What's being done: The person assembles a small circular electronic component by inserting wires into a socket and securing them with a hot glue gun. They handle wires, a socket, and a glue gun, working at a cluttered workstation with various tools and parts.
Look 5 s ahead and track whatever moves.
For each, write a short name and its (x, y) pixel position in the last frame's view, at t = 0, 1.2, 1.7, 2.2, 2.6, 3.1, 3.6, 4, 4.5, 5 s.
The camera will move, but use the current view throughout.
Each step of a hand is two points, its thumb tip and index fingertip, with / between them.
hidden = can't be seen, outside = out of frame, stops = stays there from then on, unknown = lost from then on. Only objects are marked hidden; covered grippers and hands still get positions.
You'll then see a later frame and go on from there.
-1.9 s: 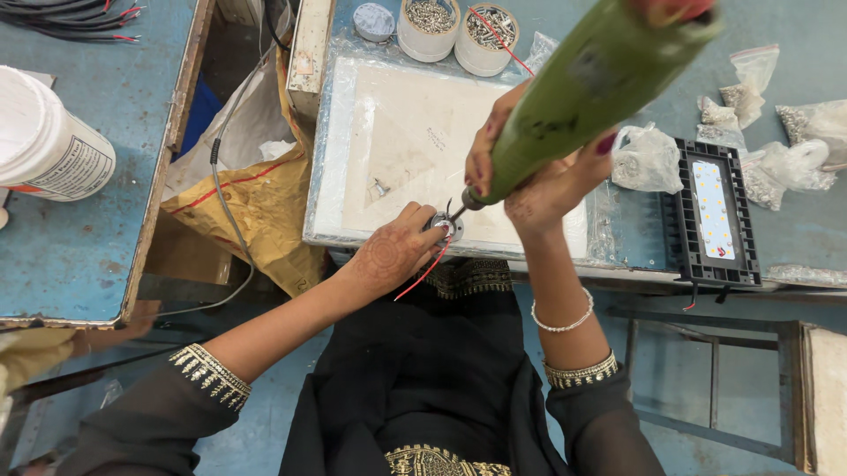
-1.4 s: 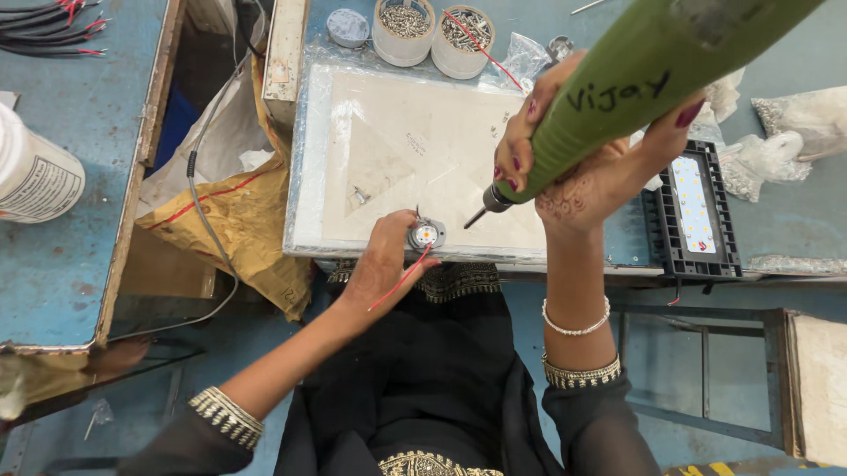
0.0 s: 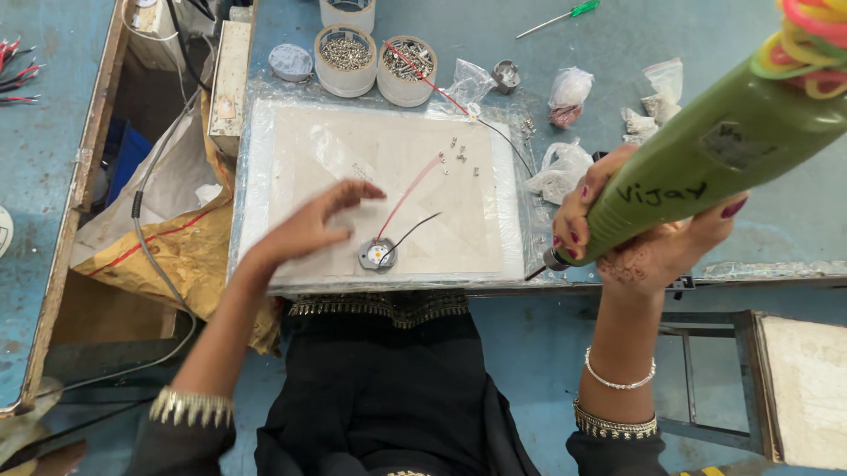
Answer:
green electric screwdriver: (688, 165) (712, 180) (617, 135) (484, 74) (404, 87) (439, 106) (495, 111) (531, 153) (514, 134) (483, 139)
left hand: (359, 229)/(374, 189) (527, 120)/(528, 120) (412, 97)/(407, 94) (333, 296)/(331, 287) (335, 305)/(335, 294) (346, 284)/(343, 272) (360, 293)/(344, 245) (359, 284)/(366, 258) (353, 278)/(366, 257) (369, 285)/(365, 261)
right hand: (762, 212)/(610, 213) (791, 204)/(636, 208) (692, 151)/(563, 171) (599, 126)/(423, 171) (508, 156)/(341, 178) (564, 150)/(379, 174) (594, 159)/(435, 177) (590, 192)/(474, 182) (571, 181)/(451, 166) (524, 183)/(423, 173)

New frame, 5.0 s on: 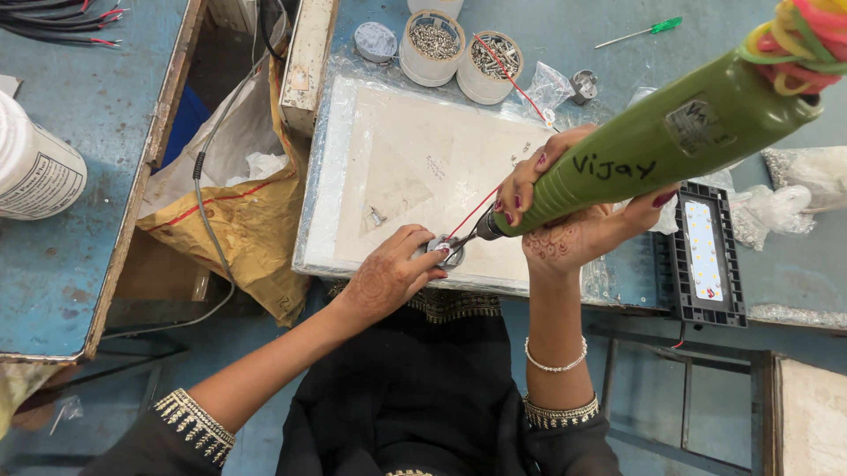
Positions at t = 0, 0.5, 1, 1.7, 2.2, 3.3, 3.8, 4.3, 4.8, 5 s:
green electric screwdriver: (642, 152) (615, 165) (608, 156) (607, 154) (778, 119) (757, 156) (654, 231) (651, 284) (641, 239) (641, 235)
left hand: (442, 277)/(443, 252) (448, 275)/(443, 255) (448, 275)/(439, 257) (429, 259)/(450, 247) (427, 261)/(448, 247) (463, 252)/(460, 193) (603, 344)/(583, 271) (580, 384)/(579, 321) (592, 335)/(552, 337) (594, 337)/(553, 339)
right hand: (685, 204)/(555, 176) (657, 226)/(534, 182) (654, 210)/(528, 183) (658, 200)/(527, 193) outside/(724, 135) outside/(711, 190) outside/(664, 220) (770, 271)/(670, 276) (694, 260)/(640, 212) (693, 265)/(638, 190)

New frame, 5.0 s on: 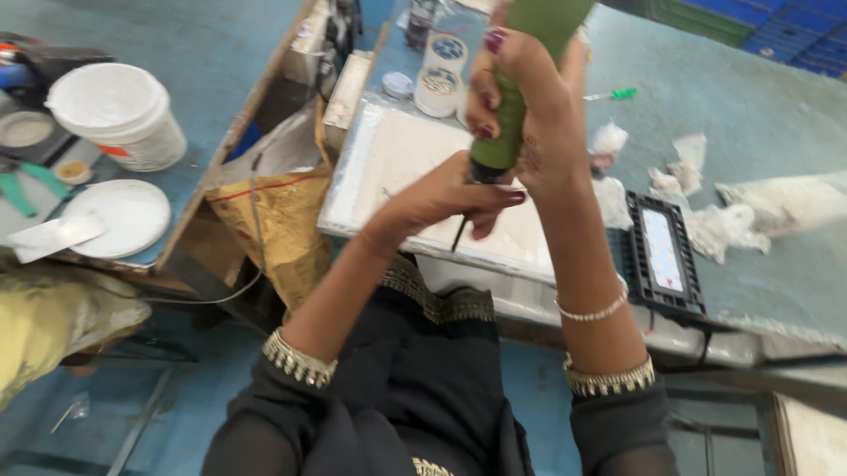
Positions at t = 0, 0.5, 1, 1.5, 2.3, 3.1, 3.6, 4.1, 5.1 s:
green electric screwdriver: (516, 79) (529, 76) (528, 83) (532, 72) (546, 70) (544, 56) (601, 26) (589, 38) (538, 52)
left hand: (518, 190)/(496, 202) (506, 213)/(482, 211) (535, 174)/(511, 192) (533, 166)/(515, 183) (503, 211)/(503, 199) (533, 176)/(512, 178) (469, 221)/(437, 172) (442, 224)/(440, 186) (445, 225)/(444, 205)
right hand: (506, 39)/(500, 36) (522, 31)/(506, 35) (523, 27)/(523, 44) (520, 27)/(523, 40) (537, 51)/(522, 42) (526, 40)/(520, 36) (665, 17)/(564, 65) (649, 34)/(554, 81) (566, 64)/(503, 84)

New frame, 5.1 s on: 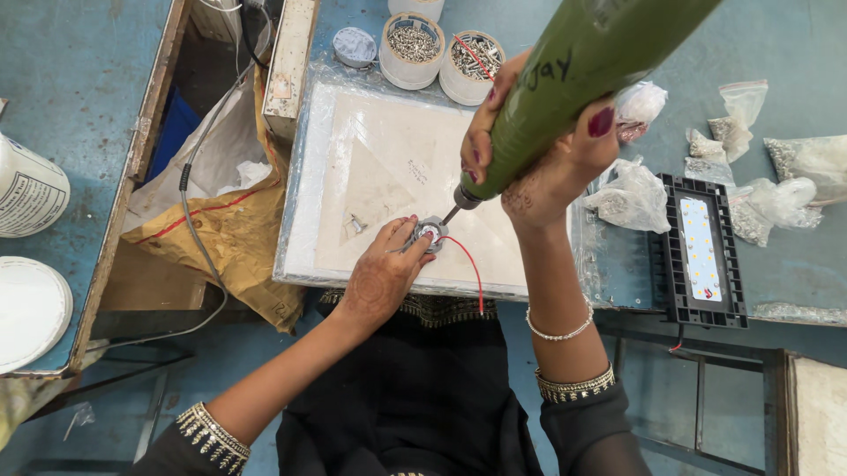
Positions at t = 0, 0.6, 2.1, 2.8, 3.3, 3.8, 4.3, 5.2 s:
green electric screwdriver: (562, 73) (537, 81) (521, 92) (769, 107) (651, 93) (533, 79) (415, 65) (415, 65)
round LED module with red and black wires: (429, 235) (427, 234) (431, 232) (438, 246) (421, 284) (421, 303) (410, 310) (406, 313)
left hand: (431, 260)/(426, 235) (439, 256)/(426, 237) (439, 251)/(432, 235) (447, 265)/(424, 232) (446, 301)/(404, 257) (396, 323)/(404, 266) (390, 305)/(402, 268) (381, 308)/(401, 276)
right hand: (617, 114)/(500, 112) (571, 132)/(479, 131) (562, 135)/(461, 143) (726, 65)/(665, 50) (445, 308)/(439, 258) (440, 308)/(432, 270) (477, 325)/(468, 300) (434, 342)/(438, 328)

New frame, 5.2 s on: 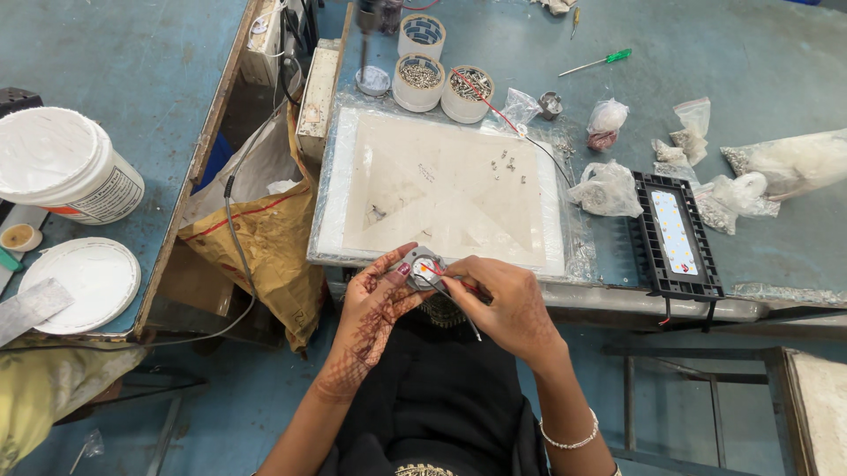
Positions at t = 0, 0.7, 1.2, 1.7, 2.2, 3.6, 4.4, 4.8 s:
round LED module with red and black wires: (422, 268) (418, 271) (414, 287) (424, 287) (415, 297) (418, 288) (420, 281) (403, 292)
left hand: (401, 268)/(416, 248) (400, 271)/(413, 250) (394, 269)/(408, 263) (385, 248)/(388, 253) (341, 210)/(340, 216) (387, 262)/(414, 266) (388, 262)/(419, 245) (374, 253)/(414, 250)
right hand: (447, 283)/(449, 273) (437, 288)/(442, 279) (418, 291)/(417, 276) (402, 304)/(413, 261) (395, 312)/(405, 272) (424, 283)/(420, 273) (419, 277)/(421, 265) (415, 306)/(398, 290)

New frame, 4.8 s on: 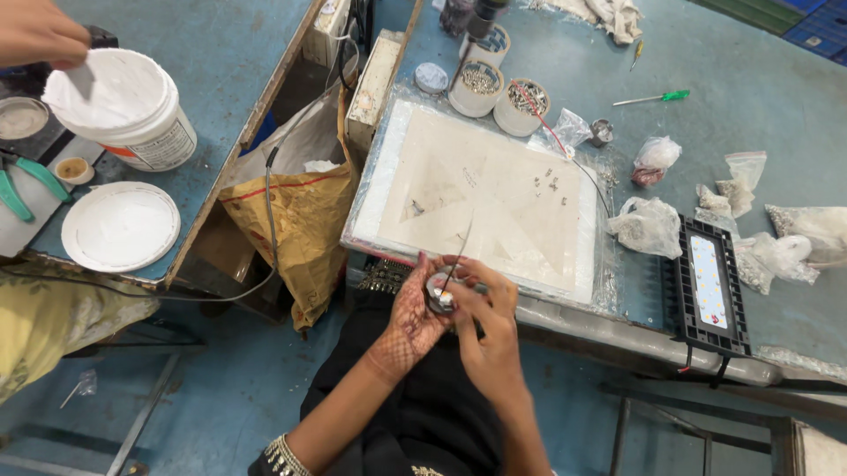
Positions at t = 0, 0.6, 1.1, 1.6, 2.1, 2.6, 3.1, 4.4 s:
round LED module with red and black wires: (442, 294) (448, 288) (460, 294) (459, 295) (460, 297) (463, 308) (476, 328) (479, 353)
left hand: (418, 250)/(457, 254) (410, 242)/(459, 255) (423, 249)/(471, 257) (439, 260)/(469, 254) (473, 312)/(486, 266) (479, 321)/(489, 289) (480, 330)/(500, 311) (479, 339)/(502, 346)
right hand: (455, 309)/(442, 290) (517, 303)/(529, 289) (475, 304)/(481, 299) (467, 303)/(473, 297) (479, 312)/(475, 297) (480, 315)/(483, 296) (497, 306)/(492, 286) (521, 297)/(507, 293)

